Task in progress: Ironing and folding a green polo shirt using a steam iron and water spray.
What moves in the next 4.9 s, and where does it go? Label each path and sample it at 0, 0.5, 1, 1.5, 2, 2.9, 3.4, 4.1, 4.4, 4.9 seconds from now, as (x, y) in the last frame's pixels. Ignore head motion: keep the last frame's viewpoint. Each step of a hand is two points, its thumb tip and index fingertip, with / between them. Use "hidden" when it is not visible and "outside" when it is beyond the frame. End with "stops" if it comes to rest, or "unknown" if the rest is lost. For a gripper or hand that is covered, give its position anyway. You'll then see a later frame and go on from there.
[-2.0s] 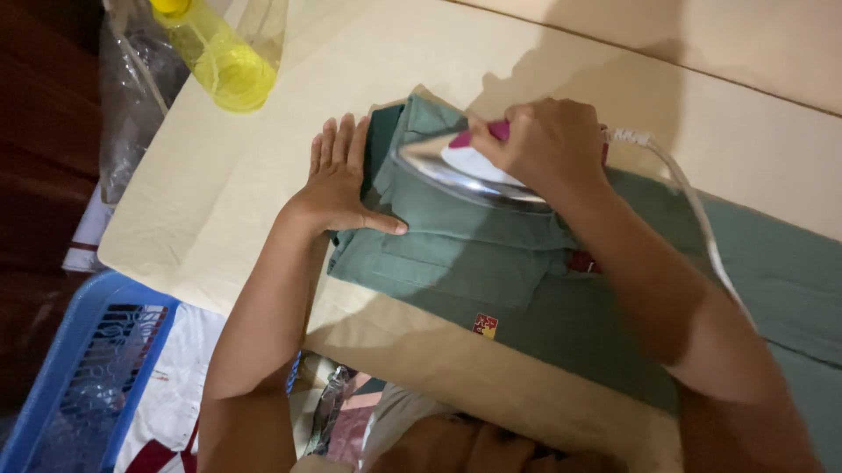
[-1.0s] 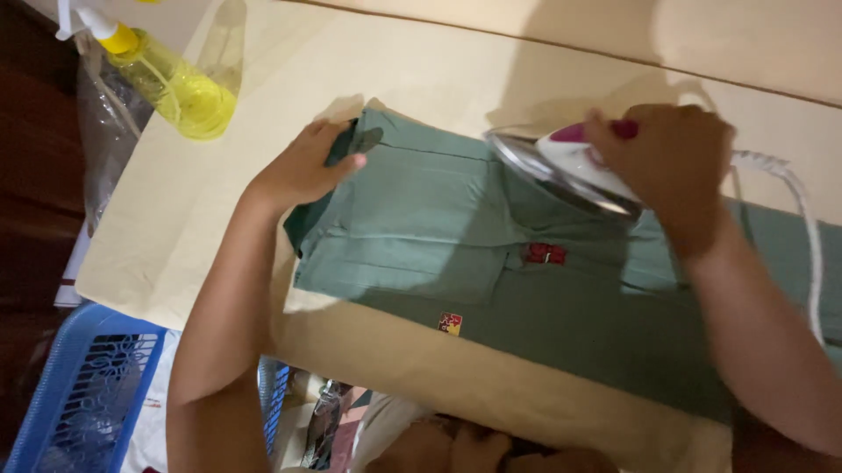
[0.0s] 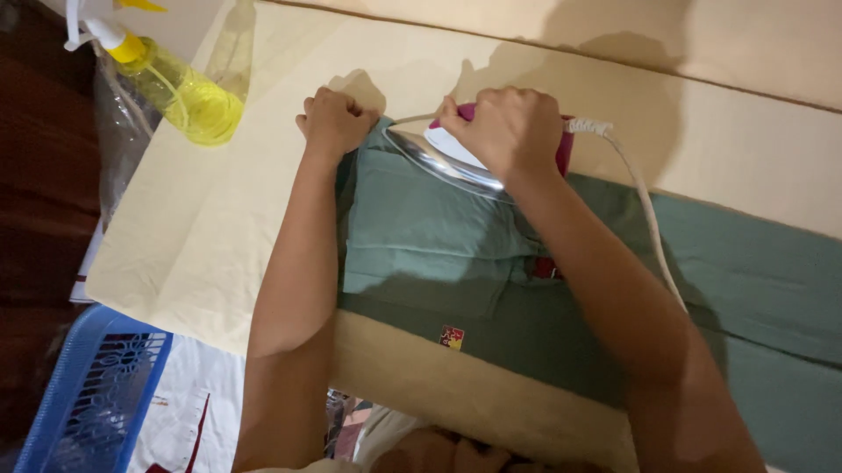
white and magenta iron: (479, 152) (599, 147) (645, 244) (657, 256) (658, 246) (750, 250) (757, 296) (748, 258) (741, 252) (700, 235)
left hand: (374, 111)/(358, 126) (367, 109)/(356, 113) (488, 224)/(475, 172) (498, 233)/(484, 173) (506, 250)/(483, 172) (511, 262)/(484, 169) stops
right hand: (449, 97)/(495, 135) (565, 95)/(621, 134) (626, 208)/(678, 230) (639, 223)/(690, 246) (641, 207)/(692, 239) (743, 194)/(785, 249) (747, 270)/(804, 290) (750, 212)/(783, 257) (737, 200)/(774, 245) (689, 191)/(728, 225)

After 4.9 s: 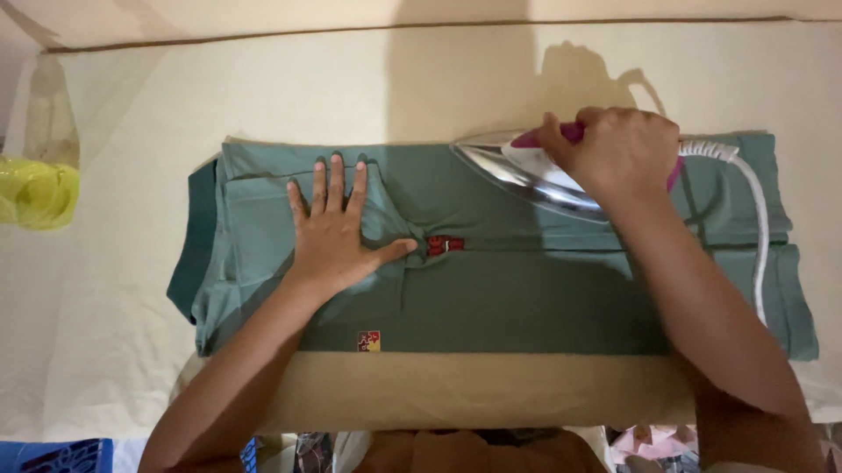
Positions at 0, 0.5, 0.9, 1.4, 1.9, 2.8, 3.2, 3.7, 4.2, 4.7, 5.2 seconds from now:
white and magenta iron: (566, 168) (537, 168) (513, 163) (690, 160) (745, 209) (727, 174) (718, 150) (764, 162) (777, 156) (841, 202) outside
left hand: (415, 247)/(362, 165) (417, 250)/(359, 165) (415, 243)/(353, 161) (408, 243)/(349, 159) (404, 250)/(351, 160) (406, 248)/(352, 162) (404, 246)/(352, 161) (405, 246)/(352, 159) (404, 244)/(354, 159) (405, 241)/(352, 163) (401, 236)/(347, 161)
right hand: (543, 132)/(584, 152) (511, 138)/(555, 154) (483, 113)/(543, 159) (673, 113)/(727, 148) (755, 174)/(782, 181) (731, 129)/(763, 160) (734, 90)/(765, 140) (801, 99)/(826, 157) (829, 81)/(839, 142) outside outside

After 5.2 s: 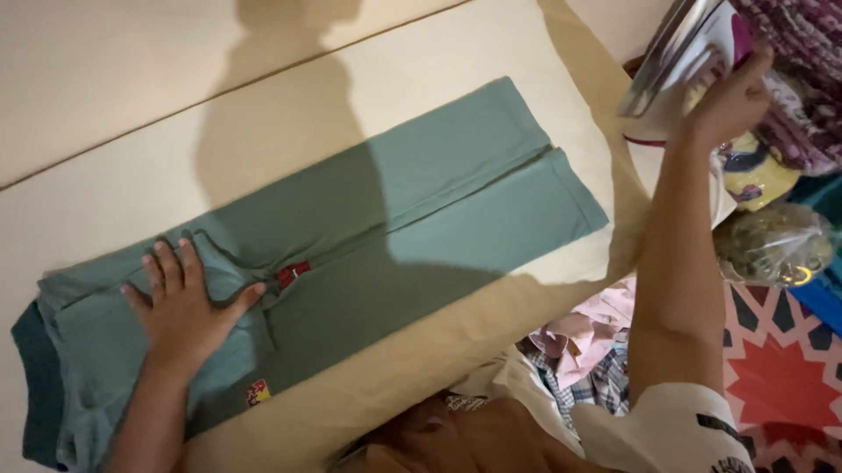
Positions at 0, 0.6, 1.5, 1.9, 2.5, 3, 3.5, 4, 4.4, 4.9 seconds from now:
white and magenta iron: (691, 72) (695, 104) (651, 129) (651, 129) (651, 129) (651, 129) (651, 129) (651, 129) hidden hidden
green polo shirt: (335, 255) (335, 255) (335, 255) (335, 255) (290, 272) (282, 274) (280, 272) (177, 343) (166, 343) (211, 309)
left hand: (261, 289)/(179, 239) (256, 286)/(176, 238) (387, 255)/(352, 202) (391, 251)/(359, 203) (376, 219)/(342, 177) (352, 188)/(324, 157) (351, 189)/(323, 158) (323, 196)/(308, 170) (79, 302)/(141, 240) outside/(37, 341)
right hand: (766, 56)/(732, 95) (763, 120)/(702, 121) (506, 135)/(541, 138) (521, 122)/(542, 128) (508, 130)/(531, 138) (504, 120)/(514, 135) (509, 128)/(518, 138) (404, 105)/(406, 103) (149, 201)/(156, 173) (36, 323)/(50, 302)

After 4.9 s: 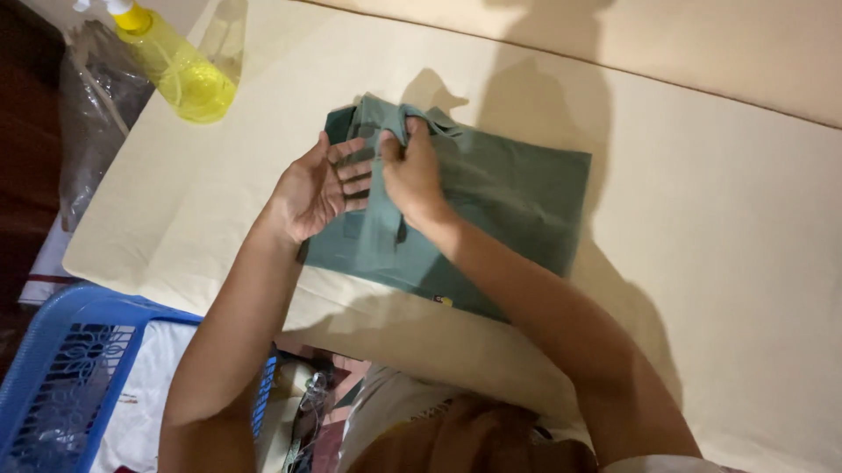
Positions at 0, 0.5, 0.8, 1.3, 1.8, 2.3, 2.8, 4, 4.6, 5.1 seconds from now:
green polo shirt: (450, 213) (441, 210) (439, 210) (446, 202) (440, 208) (447, 204) (442, 212) (567, 243) (574, 241) (575, 243)
left hand: (321, 134)/(362, 143) (345, 120)/(353, 136) (367, 165)/(353, 136) (342, 181)/(319, 137) (313, 232)/(288, 149) (301, 237)/(291, 157) (531, 191)/(532, 145) (713, 168)/(711, 158) (489, 137)/(474, 123) (480, 125)/(478, 128)
right hand: (386, 134)/(397, 126) (460, 142)/(459, 134) (555, 147)/(558, 145) (539, 221)/(540, 216) (516, 328)/(529, 318) (540, 337)/(536, 346) (552, 304)/(556, 327) (696, 326)/(713, 337) (456, 332)/(461, 262) (461, 315)/(437, 286)

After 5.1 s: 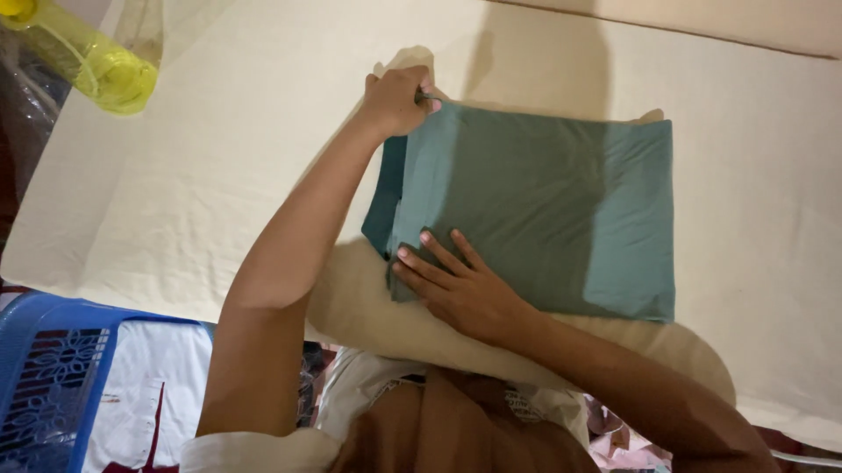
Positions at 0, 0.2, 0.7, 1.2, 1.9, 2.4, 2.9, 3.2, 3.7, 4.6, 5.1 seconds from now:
yellow spray bottle: (87, 60) (87, 60) (87, 60) (87, 60) (87, 60) (144, 59) (157, 76) (251, 121) (339, 84) (482, 150) (365, 173)
left hand: (428, 98)/(426, 101) (429, 105)/(448, 70) (499, 189)/(483, 135) (472, 129)/(462, 92) (88, 43)/outside (168, 48)/outside (203, 25)/(168, 22) (344, 101)/(338, 98) (441, 85)/(437, 73) (576, 192)/(582, 183) (451, 218)/(474, 191)
right hand: (427, 299)/(396, 272) (429, 307)/(406, 269) (622, 145)/(641, 113) (634, 163)/(651, 125) (686, 153)/(693, 128) (679, 159)/(680, 140) (700, 139)/(690, 114) (751, 132)/(713, 123) (751, 133)/(717, 131) (750, 136)/(714, 135) (713, 144)/(731, 137)

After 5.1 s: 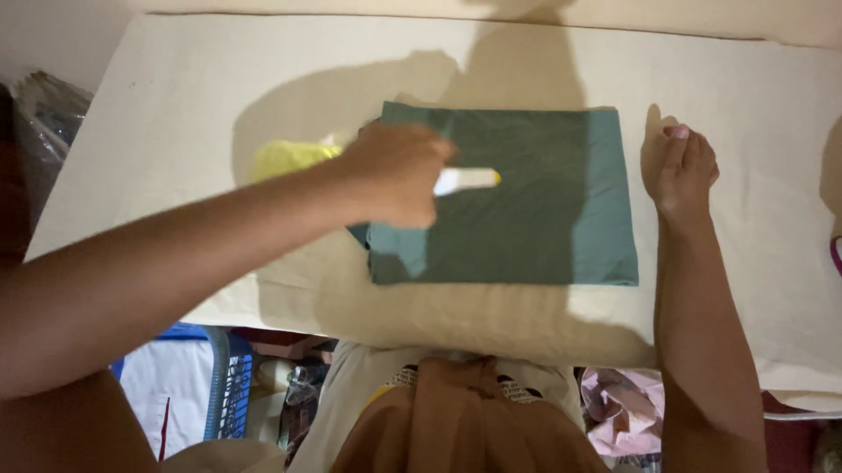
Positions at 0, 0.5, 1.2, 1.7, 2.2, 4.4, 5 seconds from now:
white and magenta iron: (837, 255) (837, 255) (837, 255) (837, 255) hidden (813, 181) (632, 188)
yellow spray bottle: (322, 168) (239, 192) (371, 172) (334, 126) hidden hidden (134, 125)
left hand: (413, 211)/(435, 185) (329, 209)/(362, 190) (456, 202)/(449, 207) (394, 89)/(408, 36) unknown
right hand: (669, 133)/(681, 124) (679, 132)/(663, 128) (680, 123)/(659, 126) (670, 123)/(658, 133) (643, 119)/(663, 135) outside (637, 125)/(665, 178)

